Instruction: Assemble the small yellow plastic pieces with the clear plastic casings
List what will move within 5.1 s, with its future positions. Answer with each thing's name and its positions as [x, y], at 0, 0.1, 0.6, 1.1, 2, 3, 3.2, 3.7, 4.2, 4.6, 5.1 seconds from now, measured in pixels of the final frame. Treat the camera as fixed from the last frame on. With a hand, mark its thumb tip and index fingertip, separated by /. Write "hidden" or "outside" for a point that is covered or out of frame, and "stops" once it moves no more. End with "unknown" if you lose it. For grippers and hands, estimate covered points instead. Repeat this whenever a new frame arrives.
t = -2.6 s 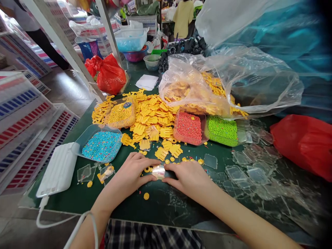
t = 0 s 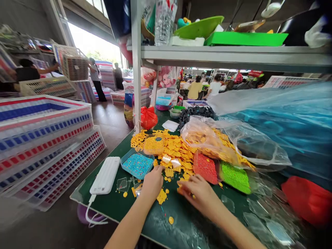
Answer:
yellow ridged plastic piece with ring: [181, 185] [180, 197] [182, 204] [180, 203] [179, 198] [179, 197] [181, 198] stops
left hand: [158, 174]/[164, 170] [157, 176]/[163, 171] [162, 177]/[164, 172] [159, 171]/[162, 165] [167, 174]/[168, 169] [180, 184]/[179, 177] [181, 193]/[182, 186] [184, 187]/[182, 179] [188, 193]/[186, 179] [139, 153]/[137, 152] [136, 152]/[135, 153]
right hand: [182, 185]/[178, 183] [181, 196]/[176, 195] [183, 204]/[185, 209] [178, 214]/[184, 200] [179, 205]/[185, 199] [180, 205]/[185, 197] [180, 203]/[184, 195] [184, 208]/[188, 201] stops

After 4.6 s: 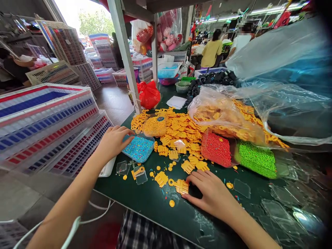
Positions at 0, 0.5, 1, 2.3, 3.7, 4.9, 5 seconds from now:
left hand: [134, 137]/[132, 136] [133, 136]/[133, 136] [136, 140]/[135, 141] [188, 181]/[187, 181] [145, 143]/[144, 145] [191, 180]/[186, 181] [190, 180]/[187, 181]
right hand: [183, 192]/[188, 187] [183, 193]/[189, 187] [183, 193]/[189, 185] [186, 196]/[193, 185] [184, 193]/[190, 187] [185, 190]/[196, 188] [185, 191]/[195, 189]

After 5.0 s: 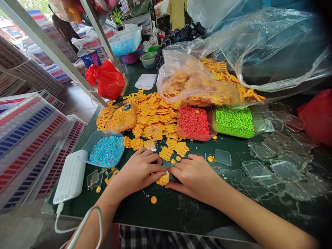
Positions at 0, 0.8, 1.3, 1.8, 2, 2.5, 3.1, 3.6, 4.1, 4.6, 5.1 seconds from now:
left hand: [167, 173]/[165, 173] [110, 140]/[111, 146] [115, 116]/[117, 119] [128, 116]/[128, 116] [124, 114]/[124, 114] [127, 115]/[125, 109] [159, 160]/[158, 160] [164, 179]/[166, 178] [158, 171]/[162, 168] [124, 127]/[125, 130] [201, 117]/[197, 118]
right hand: [165, 185]/[176, 177] [165, 172]/[167, 163] [177, 153]/[177, 146] [181, 154]/[181, 148] [178, 157]/[176, 152] [176, 158]/[175, 155] [178, 178]/[180, 182] [178, 183]/[171, 184] [178, 182]/[173, 183] [179, 180]/[174, 182] [178, 178]/[179, 180]

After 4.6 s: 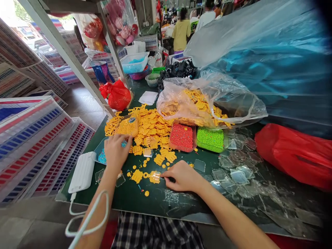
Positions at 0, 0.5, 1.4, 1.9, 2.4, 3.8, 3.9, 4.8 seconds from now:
left hand: [132, 137]/[132, 139] [186, 135]/[184, 134] [190, 134]/[188, 135] [159, 171]/[160, 171] [154, 179]/[156, 180] [157, 179]/[162, 176] [156, 178]/[162, 175] [202, 134]/[200, 135]
right hand: [167, 178]/[164, 180] [167, 176]/[167, 179] [212, 205]/[181, 202] unknown

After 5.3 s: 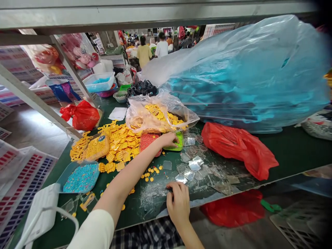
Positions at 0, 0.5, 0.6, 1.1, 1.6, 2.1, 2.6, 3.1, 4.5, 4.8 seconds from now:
yellow ridged plastic piece with ring: [132, 190] hidden hidden hidden [128, 191] [129, 189] [129, 189] [130, 189] [125, 190] [125, 190]
left hand: [177, 147]/[177, 144] [177, 145]/[178, 140] [178, 146]/[179, 140] [180, 141]/[178, 140] [127, 183]/[129, 182] [130, 194]/[133, 192] [128, 192]/[132, 189] [130, 193]/[134, 189] [129, 214]/[130, 214] [130, 224]/[130, 225]
right hand: [172, 191]/[166, 190] [172, 191]/[166, 190] [172, 191]/[166, 190] [172, 190]/[166, 190] [160, 200]/[150, 197] [144, 209]/[133, 195] [144, 211]/[133, 193] [144, 211]/[134, 197] [133, 214]/[129, 213] [132, 220]/[131, 225]

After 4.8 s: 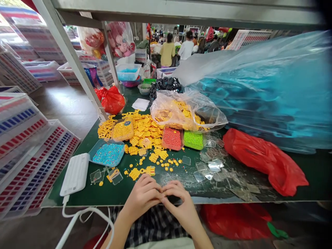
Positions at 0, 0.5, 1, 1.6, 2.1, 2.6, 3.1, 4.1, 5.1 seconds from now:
clear square plastic casing: [186, 160] [186, 160] [186, 160] [186, 160] [186, 160] [186, 160] [187, 159] [152, 180] [159, 173]
left hand: [164, 197]/[161, 199] [162, 177]/[160, 173] [139, 177]/[138, 178] [141, 174]/[140, 177] [165, 190]/[164, 191] [163, 182]/[164, 182] [143, 177]/[145, 177] [152, 185]/[152, 172] [159, 180]/[160, 168]
right hand: [160, 196]/[159, 200] [176, 173]/[174, 174] [185, 181]/[183, 178] [172, 184]/[169, 182] [168, 188]/[163, 194] [188, 147]/[188, 150] [185, 163]/[184, 155] [157, 177]/[153, 182] [160, 169]/[159, 167]

